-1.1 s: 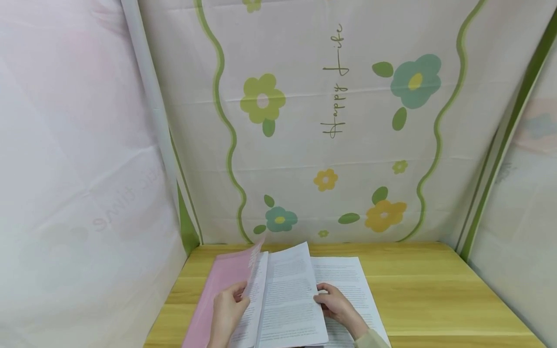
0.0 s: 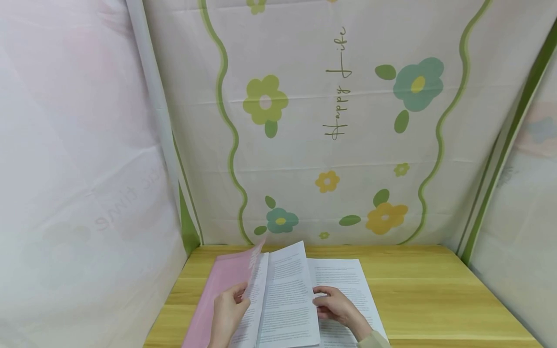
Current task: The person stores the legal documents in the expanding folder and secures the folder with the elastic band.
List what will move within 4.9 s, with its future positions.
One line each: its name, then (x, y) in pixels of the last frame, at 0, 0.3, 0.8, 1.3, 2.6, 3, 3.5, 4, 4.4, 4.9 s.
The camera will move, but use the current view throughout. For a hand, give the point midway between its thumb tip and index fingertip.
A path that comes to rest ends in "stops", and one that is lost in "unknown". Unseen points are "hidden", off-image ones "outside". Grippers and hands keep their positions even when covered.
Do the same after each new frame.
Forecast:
printed white document: (284, 299) (281, 299) (278, 299) (275, 299) (269, 300) (267, 300) (265, 300) (262, 300) (261, 300) hidden
right hand: (311, 301) (306, 300) (300, 302) (294, 302) (275, 304) (271, 305) (265, 306) (262, 305) (262, 306) (273, 302)

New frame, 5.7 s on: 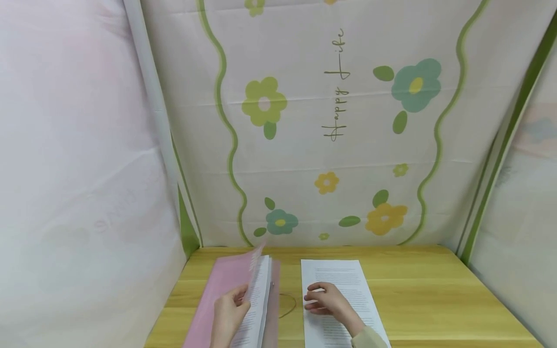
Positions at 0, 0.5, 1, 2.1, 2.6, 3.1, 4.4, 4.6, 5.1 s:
right hand: (309, 296) (331, 297) (349, 298) (365, 305) (364, 308) (363, 308) (372, 300) stops

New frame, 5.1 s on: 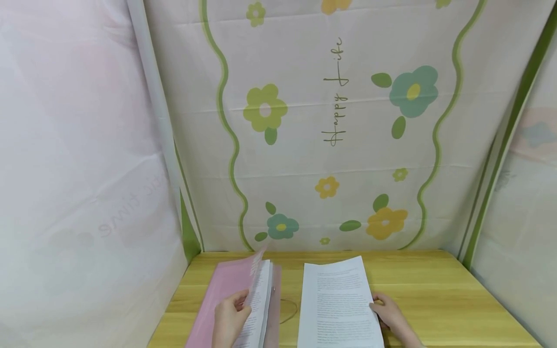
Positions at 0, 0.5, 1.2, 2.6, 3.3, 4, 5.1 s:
printed white document: (337, 306) (335, 305) (326, 305) (319, 302) (311, 305) (303, 306) (294, 307)
right hand: (371, 308) (369, 306) (359, 305) (352, 299) (343, 302) (336, 308) (322, 303)

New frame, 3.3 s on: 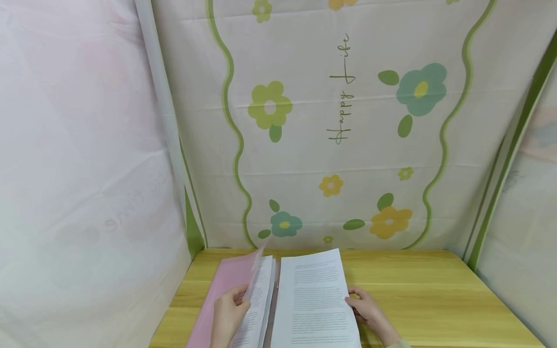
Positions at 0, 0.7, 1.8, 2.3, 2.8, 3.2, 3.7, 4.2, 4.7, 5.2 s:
printed white document: (313, 303) (306, 304) (296, 304) (294, 305) (290, 305) (287, 305) (285, 304) (282, 305) (280, 304) (276, 306)
right hand: (345, 301) (339, 306) (324, 302) (321, 301) (313, 303) (309, 305) (306, 304) (299, 304) (295, 305) (289, 304)

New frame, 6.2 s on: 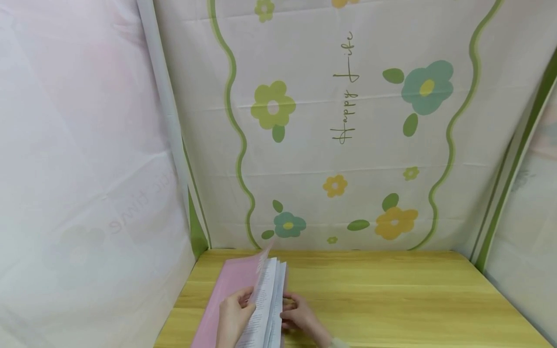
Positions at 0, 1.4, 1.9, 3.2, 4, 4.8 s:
left hand: (251, 301) (257, 305) (266, 314) unknown
right hand: (281, 311) (279, 312) (293, 309) (302, 308) (302, 311) (291, 306)

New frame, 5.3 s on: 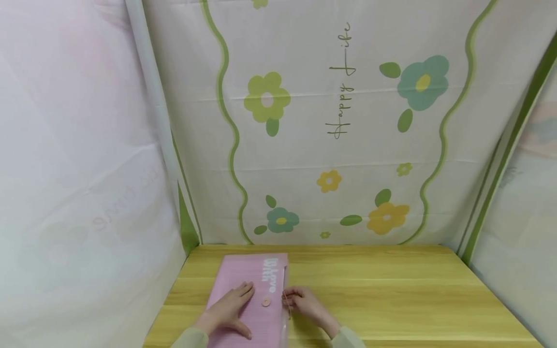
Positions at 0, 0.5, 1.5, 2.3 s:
pink expanding folder: (246, 304) (263, 305) (270, 304) (271, 304)
left hand: (252, 316) (268, 318) (275, 319) (275, 317)

